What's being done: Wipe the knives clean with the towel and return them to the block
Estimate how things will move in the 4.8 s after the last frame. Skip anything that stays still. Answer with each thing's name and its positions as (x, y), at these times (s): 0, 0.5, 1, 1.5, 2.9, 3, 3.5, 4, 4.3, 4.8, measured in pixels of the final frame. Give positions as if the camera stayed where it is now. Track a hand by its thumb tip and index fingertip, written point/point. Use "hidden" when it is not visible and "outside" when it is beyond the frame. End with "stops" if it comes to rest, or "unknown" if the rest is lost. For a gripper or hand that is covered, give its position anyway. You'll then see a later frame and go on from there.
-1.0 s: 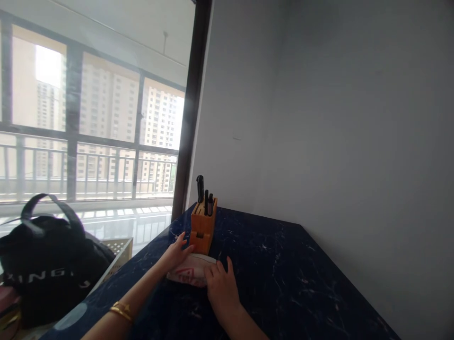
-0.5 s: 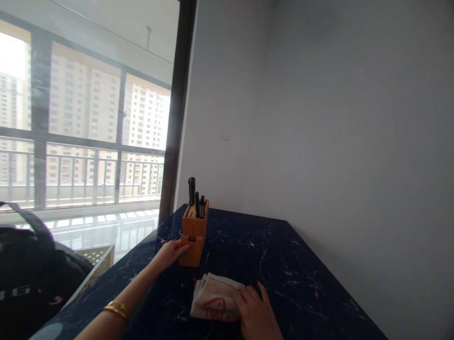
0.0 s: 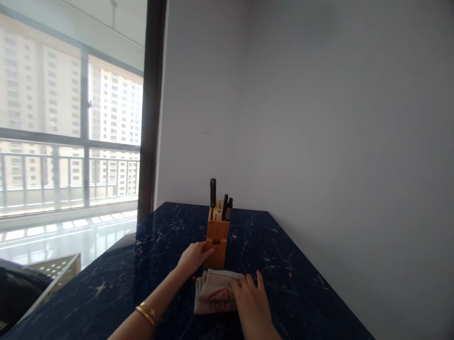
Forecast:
wooden knife block: (217, 236) (239, 235) stops
white towel with red lettering: (217, 292) (232, 281) (233, 280) (228, 283) stops
black-handled cleaver: (213, 195) (235, 197) (236, 196) (236, 198) (198, 203) (197, 223) (204, 257) (206, 260) (196, 257) (184, 248)
left hand: (213, 249)/(209, 253) (236, 250)/(231, 251) (218, 264)/(218, 266) (202, 286)/(201, 289) (210, 290)/(216, 294) (212, 298)/(220, 306) (207, 289)/(223, 279) (196, 272)/(205, 266) (190, 268)/(192, 261) (176, 257)/(180, 249)
right hand: (242, 287)/(233, 287) (254, 276)/(243, 275) (250, 286)/(244, 278) (236, 192)/(239, 175) (233, 170)/(237, 170) (240, 195)/(243, 195) (264, 245)/(265, 242) (271, 259)/(272, 257) (256, 264)/(259, 261) (234, 276)/(235, 275)

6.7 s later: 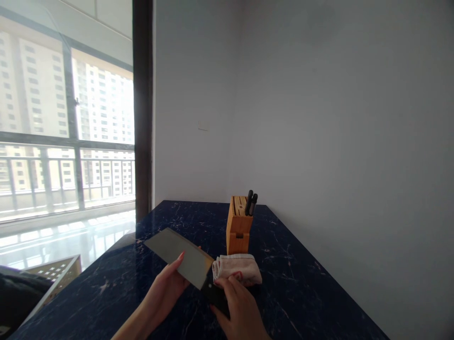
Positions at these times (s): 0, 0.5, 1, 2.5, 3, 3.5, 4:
white towel with red lettering: (238, 268) (233, 270) (231, 272) (242, 260) (204, 261) (236, 311) (232, 309)
black-handled cleaver: (183, 258) (180, 260) (178, 263) (179, 265) (166, 260) (149, 255) (161, 260)
left hand: (184, 255)/(197, 248) (179, 254)/(188, 246) (179, 255)/(188, 248) (178, 254)/(190, 250) (163, 251)/(171, 250) (144, 247)/(156, 246) (157, 246)/(172, 250)
right hand: (219, 307)/(214, 282) (238, 274)/(232, 264) (238, 280)/(234, 271) (244, 235)/(243, 232) (215, 251)/(213, 250) (197, 283)/(196, 284) (190, 324)/(194, 301)

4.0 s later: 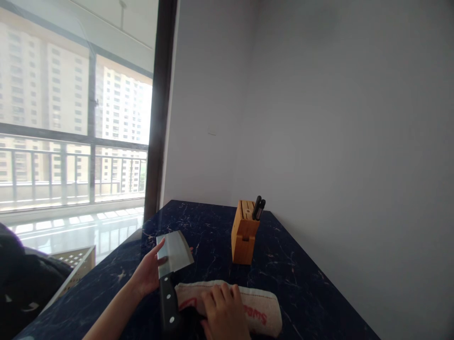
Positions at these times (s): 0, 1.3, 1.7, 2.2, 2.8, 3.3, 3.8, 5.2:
white towel with red lettering: (243, 302) (271, 274) (270, 273) (273, 276) (259, 284) (258, 293) (264, 296) (268, 296)
black-handled cleaver: (174, 255) (199, 282) (208, 288) (211, 297) (208, 304) (207, 308) (208, 305) (220, 270)
left hand: (172, 242)/(184, 247) (198, 258)/(210, 272) (206, 267)/(214, 271) (210, 271)/(222, 283) (211, 268)/(223, 280) (209, 268)/(221, 280) (212, 290)/(214, 283) (200, 282)/(216, 267)
right hand: (200, 316)/(204, 295) (235, 285)/(235, 280) (246, 284)/(237, 281) (246, 273)/(245, 271) (225, 292)/(217, 287) (215, 301)/(209, 287) (222, 294)/(216, 287) (227, 290)/(221, 283)

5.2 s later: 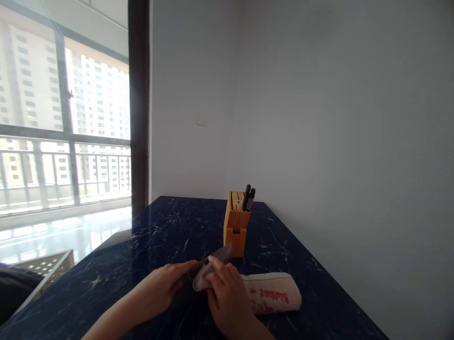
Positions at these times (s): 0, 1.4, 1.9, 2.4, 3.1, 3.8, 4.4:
white towel with red lettering: (259, 292) (261, 293) (256, 295) (258, 296) (266, 295) (284, 292) (271, 307)
black-handled cleaver: (206, 267) (207, 271) (206, 272) (206, 273) (206, 275) (209, 286) (211, 300)
left hand: (183, 282)/(202, 264) (188, 265)/(177, 291) (189, 266)/(179, 292) (188, 266)/(179, 287) (188, 266)/(179, 283) (192, 271)/(184, 287) (198, 279)/(189, 302)
right hand: (215, 288)/(207, 281) (219, 287)/(212, 284) (207, 308)/(202, 304) (209, 297)/(203, 290) (227, 277)/(220, 272) (253, 254)/(250, 248) (224, 275)/(216, 275)

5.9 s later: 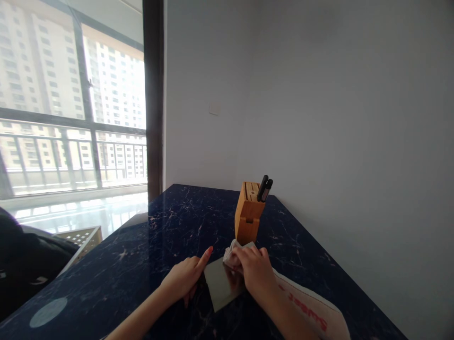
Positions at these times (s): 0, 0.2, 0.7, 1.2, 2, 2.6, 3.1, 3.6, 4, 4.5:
white towel with red lettering: (292, 297) (298, 297) (313, 298) (313, 291) (287, 278) (326, 300) (329, 306) (309, 313) (286, 304) (276, 288)
black-handled cleaver: (224, 280) (225, 280) (227, 277) (228, 275) (227, 280) (231, 280) (230, 278) (228, 277) (234, 269) (226, 284)
left hand: (201, 264)/(209, 254) (201, 266)/(209, 255) (211, 252)/(197, 289) (213, 259)/(204, 284) (213, 265)/(203, 282) (213, 264)/(204, 284) (213, 264)/(205, 283) (213, 261)/(205, 283) (212, 262)/(207, 277) (203, 272)/(216, 261)
right hand: (241, 261)/(232, 254) (248, 263)/(237, 255) (259, 271)/(248, 268) (263, 268)/(253, 266) (244, 258)/(233, 247) (271, 265)/(261, 258) (271, 268)/(260, 259) (255, 285)/(245, 273) (235, 285)/(226, 282) (231, 272)/(222, 258)

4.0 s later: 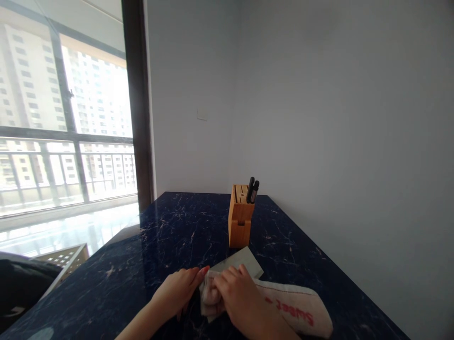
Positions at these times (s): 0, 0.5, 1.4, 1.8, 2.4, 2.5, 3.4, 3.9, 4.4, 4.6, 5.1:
white towel with red lettering: (278, 303) (268, 289) (310, 296) (304, 291) (262, 282) (258, 281) (268, 284) (272, 285) (267, 291) stops
black-handled cleaver: (227, 274) (220, 291) (223, 287) (224, 285) (218, 294) (218, 293) (217, 292) (219, 289) (221, 269) (221, 268) (222, 265)
left hand: (204, 270)/(201, 285) (196, 281)/(209, 268) (204, 268)/(200, 289) (204, 268)/(201, 288) (192, 281)/(204, 265) (191, 281)/(204, 263) (201, 269)/(205, 267) (193, 293)/(198, 286) (189, 295)/(192, 292) (188, 295)/(192, 289) (194, 295)/(196, 288)
right hand: (227, 291)/(219, 288) (223, 278)/(214, 265) (258, 274)/(249, 270) (251, 281)/(246, 284) (222, 275)/(211, 271) (219, 282)/(206, 278) (224, 270)/(214, 272) (229, 270)/(217, 267) (220, 293)/(212, 289) (218, 305)/(210, 299) (217, 308)/(210, 299)

